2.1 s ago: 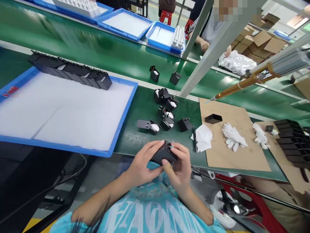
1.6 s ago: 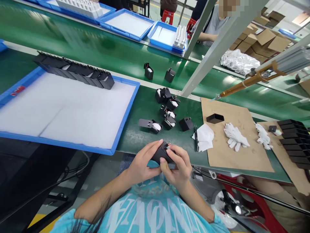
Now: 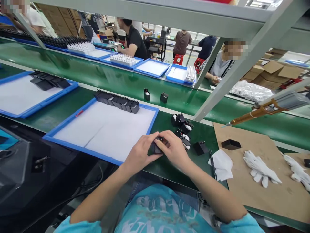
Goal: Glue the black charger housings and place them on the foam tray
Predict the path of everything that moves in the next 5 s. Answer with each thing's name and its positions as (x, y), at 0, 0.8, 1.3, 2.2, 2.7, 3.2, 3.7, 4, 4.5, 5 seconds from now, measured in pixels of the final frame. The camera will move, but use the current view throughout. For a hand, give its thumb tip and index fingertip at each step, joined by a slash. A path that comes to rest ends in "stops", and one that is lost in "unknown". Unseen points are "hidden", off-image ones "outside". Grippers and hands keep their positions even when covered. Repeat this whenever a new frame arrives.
black charger housing: (156, 146) (136, 108) (136, 105) (138, 108) stops
black charger housing: (168, 146) (168, 146) (168, 146) (168, 146) (168, 146) (169, 145) (168, 150) (166, 156) (169, 159) (170, 159)
black charger housing: (147, 96) (147, 96) (126, 83) (205, 161) (192, 156) stops
black charger housing: (164, 98) (154, 94) (164, 107) (202, 152) (199, 150) stops
gold glue dispenser gun: (254, 114) (254, 114) (254, 114) (254, 114) (254, 114) (253, 122) (280, 171) (257, 157) (241, 145) (239, 143)
left hand: (159, 151)/(159, 133) (137, 114)/(142, 102) (142, 117)/(142, 105) (154, 128)/(158, 118) (166, 160)/(163, 155) (175, 151)/(170, 140) (172, 157)/(172, 141) (169, 161)/(167, 147) (173, 163)/(170, 155) (174, 163)/(171, 156)
right hand: (156, 140)/(154, 137) (153, 93)/(155, 91) (128, 90)/(132, 88) (199, 162)/(203, 143) (238, 141)/(244, 134) (236, 127)/(241, 121) (257, 173)/(244, 152) (235, 163)/(220, 147) (226, 150)/(212, 138) (230, 149)/(215, 136)

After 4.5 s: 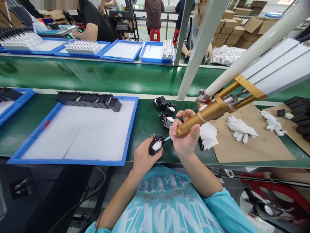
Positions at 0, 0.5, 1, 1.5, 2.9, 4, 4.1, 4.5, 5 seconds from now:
gold glue dispenser gun: (206, 115) (204, 114) (201, 116) (205, 116) (218, 116) (219, 115) (219, 115) (219, 115) (223, 121)
left hand: (160, 148)/(156, 141) (161, 148)/(157, 142) (165, 145)/(162, 139) (158, 145)/(155, 137) (161, 143)/(164, 138) (163, 142)/(166, 138) (162, 141)/(166, 138) (162, 144)/(164, 139) (151, 130)/(155, 129)
right hand: (196, 124)/(186, 114) (200, 122)/(189, 112) (196, 127)/(180, 119) (210, 125)/(190, 112) (215, 125)/(202, 119) (216, 123)/(203, 116) (216, 123)/(203, 116) (216, 123)/(203, 118) (221, 129)/(207, 121)

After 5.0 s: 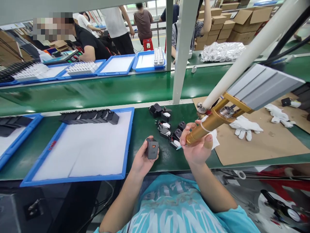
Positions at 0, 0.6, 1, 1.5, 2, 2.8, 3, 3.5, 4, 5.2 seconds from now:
black charger housing: (153, 149) (121, 144) (107, 143) (111, 143) stops
black charger housing: (175, 143) (175, 143) (175, 143) (177, 145) (163, 157) (157, 155) (155, 159) (156, 160) (159, 157) (159, 153)
gold glue dispenser gun: (208, 126) (210, 126) (215, 126) (221, 134) (214, 134) (196, 128) (192, 131) (195, 129) (192, 129) (220, 126)
left hand: (146, 139)/(152, 137) (122, 141)/(118, 134) (137, 142)/(123, 132) (181, 152)/(169, 133) (172, 166)/(163, 142) (162, 158)/(158, 150) (160, 160)/(157, 151) (160, 162)/(158, 152) (164, 159)/(160, 151) (163, 156)/(158, 145)
right hand: (210, 132)/(195, 126) (211, 139)/(199, 123) (216, 139)/(204, 128) (227, 148)/(209, 129) (219, 146)/(202, 129) (196, 142)/(178, 127) (192, 142)/(176, 126) (193, 141)/(179, 135) (193, 141)/(176, 126) (218, 139)/(207, 128)

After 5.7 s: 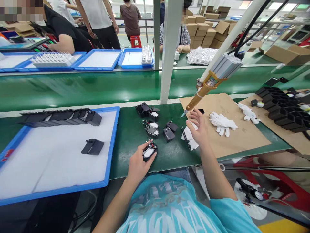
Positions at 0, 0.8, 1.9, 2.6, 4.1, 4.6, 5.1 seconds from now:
black charger housing: (149, 151) (150, 151) (155, 156) (154, 157) (148, 155) (149, 155) (133, 156)
black tweezers: (186, 138) (185, 138) (174, 166) (176, 168) (178, 140) stops
left hand: (154, 153)/(149, 144) (157, 153)/(152, 142) (159, 159)/(156, 146) (158, 159)/(155, 147) (150, 158)/(153, 147) (151, 158)/(152, 149) (128, 146)/(139, 145)
right hand: (187, 122)/(193, 110) (186, 137)/(182, 136) (160, 165)/(159, 163) (162, 164)/(161, 163) (184, 140)/(181, 135) stops

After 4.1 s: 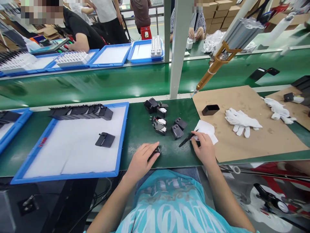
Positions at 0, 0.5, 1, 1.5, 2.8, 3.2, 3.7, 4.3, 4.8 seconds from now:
black charger housing: (155, 152) (156, 151) (141, 150) (111, 143) (118, 110) stops
gold glue dispenser gun: (212, 70) (212, 70) (212, 70) (212, 70) (212, 70) (225, 70) (222, 130) hidden (190, 137)
black charger housing: (149, 106) (149, 106) (149, 106) (149, 106) (147, 106) (139, 119) (145, 149) (141, 146) (144, 148)
left hand: (157, 154)/(161, 144) (159, 154)/(159, 145) (136, 141)/(147, 140) (117, 143)/(111, 137) (147, 112)/(147, 95) (142, 123)/(139, 111) (154, 150)/(143, 136) (147, 142)/(143, 132) (142, 150)/(141, 142)
right hand: (193, 138)/(191, 132) (193, 138)/(191, 133) (193, 138)/(191, 132) (192, 138)/(191, 133) (212, 96)/(229, 81) (204, 90)/(209, 83) (214, 124)/(207, 111) (191, 135)/(188, 117) (188, 133)/(183, 116)

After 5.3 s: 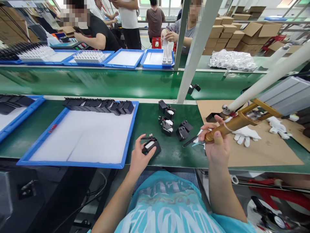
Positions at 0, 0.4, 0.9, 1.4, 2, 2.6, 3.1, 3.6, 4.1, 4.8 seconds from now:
gold glue dispenser gun: (232, 125) (236, 107) (223, 81) (223, 81) (223, 81) (223, 81) (223, 81) (223, 81) (226, 95) (235, 132)
black charger housing: (152, 148) (157, 153) (165, 155) (163, 157) (153, 145) (153, 146) (153, 146) (153, 146) (151, 145) (162, 151)
black charger housing: (191, 89) (191, 89) (191, 89) (191, 89) (191, 89) (144, 94) (149, 118) stops
left hand: (155, 147)/(145, 135) (159, 154)/(145, 132) (167, 159)/(160, 134) (164, 165)/(157, 136) (155, 149)/(154, 141) (156, 152)/(157, 142) (155, 151)/(156, 142) (155, 150)/(156, 142) (156, 148)/(154, 140) (166, 154)/(163, 145)
right hand: (216, 130)/(214, 118) (218, 117)/(228, 108) (166, 147)/(162, 142) (171, 144)/(167, 146) (164, 95)/(163, 92) (147, 97)/(147, 93) (152, 107)/(151, 108) (161, 104)/(154, 101) (219, 98)/(229, 87) (231, 140)/(211, 126)

